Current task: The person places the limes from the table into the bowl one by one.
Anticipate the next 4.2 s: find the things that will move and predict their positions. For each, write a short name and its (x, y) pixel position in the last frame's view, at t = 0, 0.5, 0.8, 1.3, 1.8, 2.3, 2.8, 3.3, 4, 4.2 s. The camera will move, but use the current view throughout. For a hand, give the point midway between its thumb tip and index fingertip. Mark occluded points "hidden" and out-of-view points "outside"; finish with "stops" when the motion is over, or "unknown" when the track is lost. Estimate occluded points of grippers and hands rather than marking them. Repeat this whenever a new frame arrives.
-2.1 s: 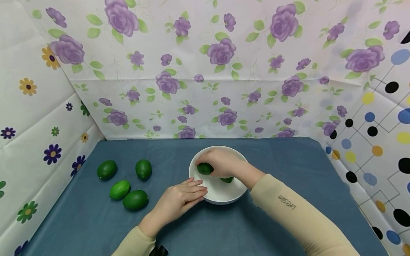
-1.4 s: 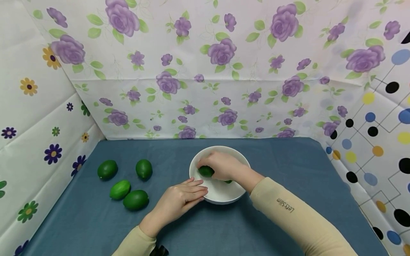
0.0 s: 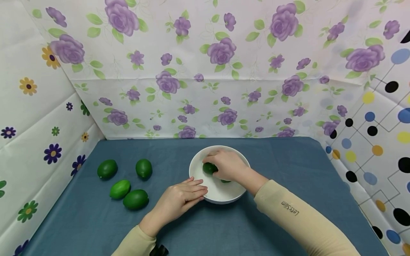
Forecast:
right hand: (205, 167) (205, 168) (205, 169) (206, 169) (207, 167) (214, 163) (220, 168) (230, 171) (238, 181) (237, 184)

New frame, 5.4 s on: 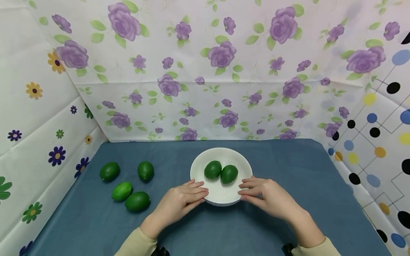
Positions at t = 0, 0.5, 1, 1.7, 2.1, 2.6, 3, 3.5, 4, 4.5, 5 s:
left hand: (204, 196) (203, 195) (182, 193) (158, 199) (151, 201) (146, 201) stops

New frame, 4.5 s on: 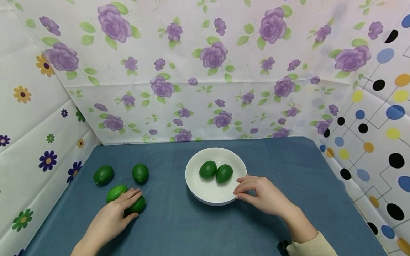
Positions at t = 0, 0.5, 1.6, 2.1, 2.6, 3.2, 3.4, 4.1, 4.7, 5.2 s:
large dark green lime: (133, 204) (133, 204) (141, 201) (150, 196) (160, 191) (169, 186) (172, 185) (187, 184) (196, 183) (202, 183)
left hand: (141, 202) (141, 203) (148, 200) (157, 195) (166, 191) (174, 186) (177, 185) (191, 185) (199, 183) (206, 182)

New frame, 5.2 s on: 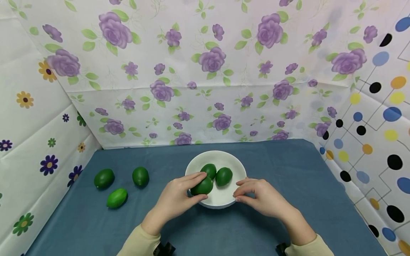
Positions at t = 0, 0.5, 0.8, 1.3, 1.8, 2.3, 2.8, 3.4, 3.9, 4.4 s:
large dark green lime: (201, 186) (206, 187) (210, 189) (212, 192) (214, 194) (217, 195) (220, 195) stops
left hand: (205, 185) (210, 185) (214, 186) (217, 190) (219, 192) (220, 193) (222, 192) (225, 190) (221, 188) (214, 179)

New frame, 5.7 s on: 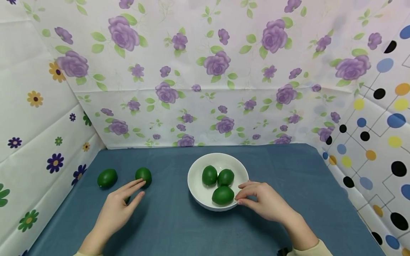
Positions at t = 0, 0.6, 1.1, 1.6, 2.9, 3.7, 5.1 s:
left hand: (146, 186) (134, 192) (131, 195) (130, 197) (127, 194) stops

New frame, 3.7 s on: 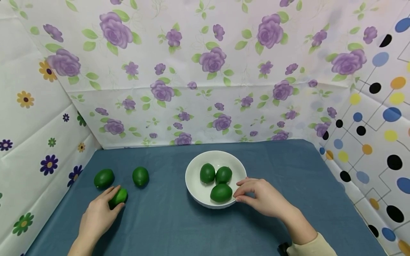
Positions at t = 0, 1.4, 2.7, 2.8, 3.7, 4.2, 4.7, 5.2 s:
bright green lime: (117, 198) (118, 197) (149, 187) (154, 186) (181, 185) (187, 185) (192, 183) (195, 181)
left hand: (123, 193) (125, 193) (154, 184) (159, 184) (184, 184) (191, 183) (196, 182) (199, 180)

